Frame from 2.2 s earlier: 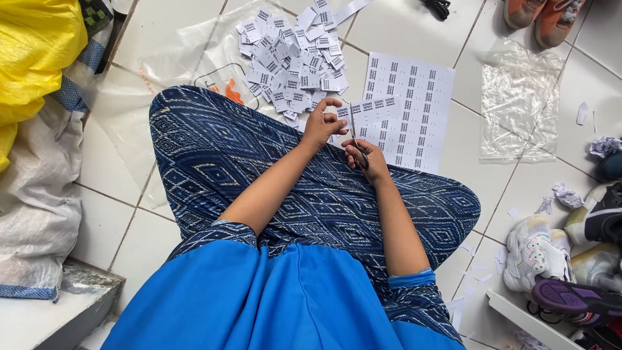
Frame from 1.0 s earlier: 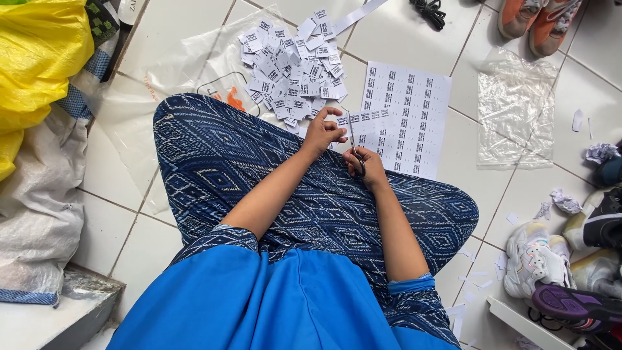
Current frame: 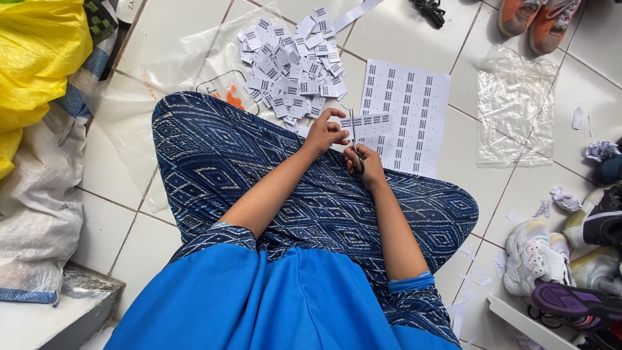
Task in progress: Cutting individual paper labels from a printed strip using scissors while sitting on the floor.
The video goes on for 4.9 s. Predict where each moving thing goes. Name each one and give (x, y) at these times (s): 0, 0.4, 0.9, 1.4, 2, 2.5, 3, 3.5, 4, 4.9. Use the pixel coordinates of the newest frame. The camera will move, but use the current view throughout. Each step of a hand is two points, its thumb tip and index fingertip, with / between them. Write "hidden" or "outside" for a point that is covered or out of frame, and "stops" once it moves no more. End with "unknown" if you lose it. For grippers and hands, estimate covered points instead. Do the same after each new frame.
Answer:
black-handled scissors: (355, 148) (356, 148) (360, 143) (373, 140) (372, 141) (368, 142) (370, 139) (373, 137) stops
printed paper label strip: (369, 125) (370, 129) (371, 129) (371, 129) (367, 132) (364, 136) (355, 124) (353, 112) stops
small white paper label: hidden (348, 131) (326, 109) hidden hidden hidden hidden hidden hidden hidden
left hand: (349, 133)/(344, 116) (350, 136)/(345, 118) (327, 117)/(324, 101) (333, 125)/(337, 111) (348, 152)/(351, 144) (340, 150)/(350, 131) (340, 129)/(343, 121) (334, 123)/(334, 107) (333, 123)/(334, 102) (332, 124)/(333, 102)
right hand: (344, 146)/(345, 153) (345, 144)/(347, 153) (344, 145)/(348, 149) (359, 136)/(361, 141) (355, 137)/(359, 142) (351, 139)/(356, 144) (351, 140)/(357, 137) (355, 141)/(362, 133) (354, 144)/(367, 130) (366, 147)/(373, 132)

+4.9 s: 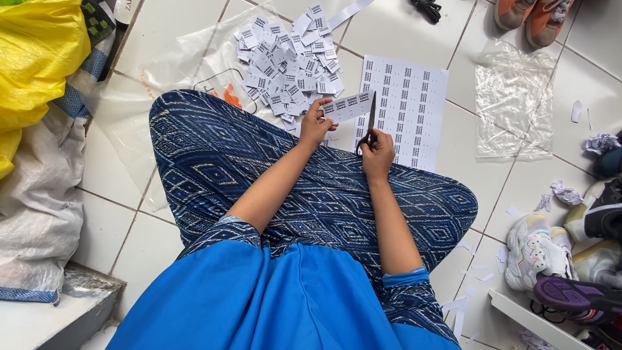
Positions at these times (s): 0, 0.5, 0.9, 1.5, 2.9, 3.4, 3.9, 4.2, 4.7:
black-handled scissors: (370, 130) (372, 129) (375, 130) (371, 132) (350, 146) stops
printed paper label strip: (349, 107) (348, 106) (348, 104) (343, 99) (354, 106) (361, 114) stops
left hand: (331, 122)/(331, 99) (330, 122)/(330, 99) (329, 120)/(329, 98) (322, 112)/(322, 93) (332, 115)/(330, 97) (342, 122)/(339, 103) stops
right hand: (365, 145)/(371, 129) (366, 144)/(372, 128) (364, 137)/(373, 126) (360, 137)/(371, 128) (338, 148)/(342, 149) (340, 147)/(342, 146) stops

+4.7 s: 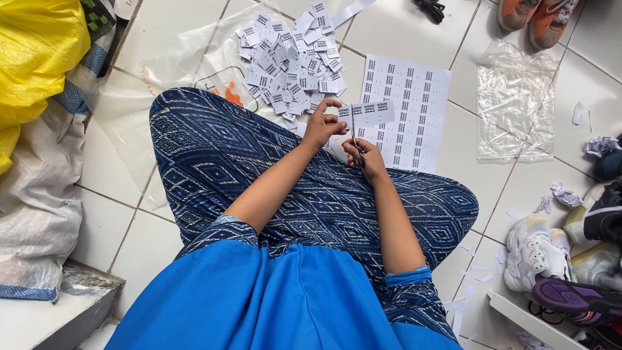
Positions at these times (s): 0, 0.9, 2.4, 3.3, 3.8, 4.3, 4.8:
black-handled scissors: (355, 144) (355, 145) (356, 143) (361, 139) (371, 137) (369, 139) (383, 137)
printed paper label strip: (366, 114) (366, 113) (369, 121) (359, 122) (359, 122) (356, 134) (357, 129)
small white paper label: hidden hidden (349, 123) (318, 100) stops
left hand: (345, 124)/(339, 105) (345, 124)/(338, 105) (350, 130)/(343, 112) (318, 107)/(310, 92) (337, 131)/(343, 117) (344, 143)/(348, 139) (342, 133)/(346, 122)
right hand: (344, 143)/(344, 143) (342, 146)/(345, 148) (344, 141)/(347, 149) (345, 140)/(350, 142) (352, 134)/(359, 137) (350, 135)/(358, 138) (365, 136)/(374, 134)

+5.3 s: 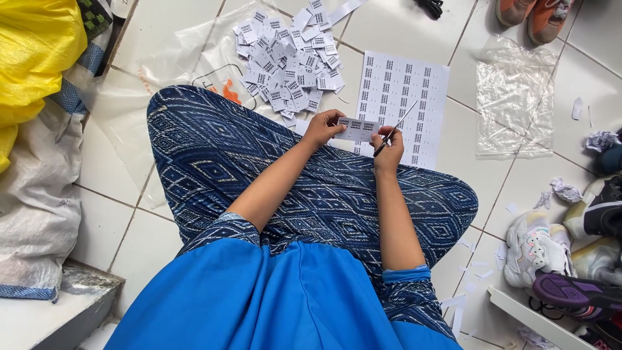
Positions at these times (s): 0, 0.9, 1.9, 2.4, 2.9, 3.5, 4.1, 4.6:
black-handled scissors: (391, 134) (370, 137) (355, 141) (355, 141) (355, 141) (355, 142) (362, 137) (369, 135)
printed paper label strip: (357, 130) (340, 118) (340, 127) (340, 127) (340, 128) (342, 130) (337, 119) (336, 109)
left hand: (345, 128)/(346, 119) (336, 113)/(332, 100) (345, 119)/(342, 113) (345, 119)/(342, 114) (345, 119)/(343, 114) (345, 122)/(343, 117) (340, 113)/(336, 107) (333, 113)/(324, 100)
right hand: (373, 134)/(383, 128) (353, 134)/(360, 128) (342, 143)/(344, 141) (343, 142)/(344, 141) (342, 142)/(344, 145) (342, 140)/(345, 146) (346, 136)/(351, 138) (350, 133)/(356, 131)

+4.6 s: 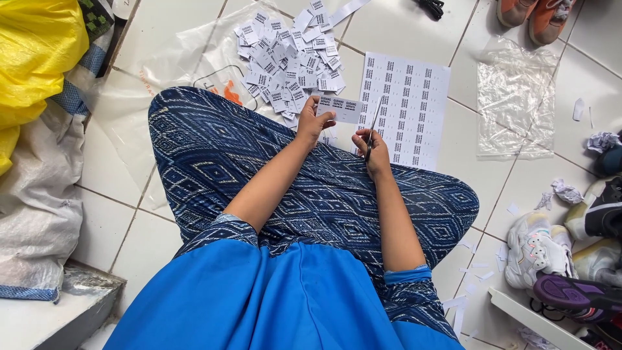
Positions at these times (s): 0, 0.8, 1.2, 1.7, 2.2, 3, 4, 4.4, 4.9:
black-handled scissors: (371, 135) (373, 134) (371, 135) (371, 135) (385, 131) (357, 141) stops
printed paper label strip: (339, 110) (344, 108) (345, 108) (346, 107) (353, 115) (340, 98) (356, 111) stops
left hand: (335, 114)/(326, 101) (332, 113)/(331, 93) (330, 112)/(326, 91) (330, 109)/(327, 92) (336, 114)/(333, 98) (324, 105)/(318, 92) (340, 118)/(335, 101) stops
right hand: (353, 134)/(358, 131) (354, 134)/(360, 130) (353, 135)/(359, 130) (352, 136)/(359, 130) (367, 130)/(372, 126) (341, 142)/(347, 135) (340, 145)/(340, 141) stops

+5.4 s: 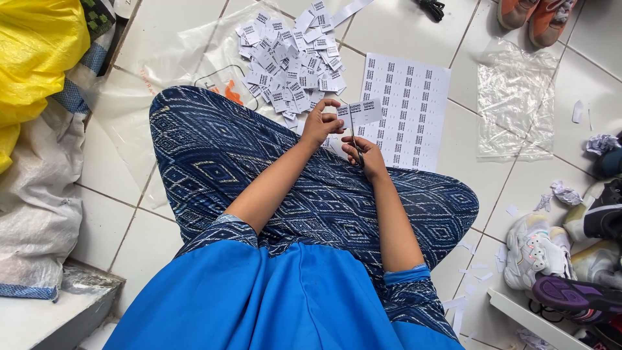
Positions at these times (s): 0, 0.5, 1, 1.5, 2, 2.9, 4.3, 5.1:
printed paper label strip: (360, 114) (360, 114) (361, 115) (360, 111) (358, 112) (356, 114) (344, 98) (352, 105)
left hand: (343, 122)/(338, 105) (344, 123)/(340, 105) (346, 124)/(341, 105) (343, 120)/(339, 103) (341, 122)/(337, 104) (339, 123)/(334, 107) (329, 109)/(323, 91) (334, 112)/(331, 94)

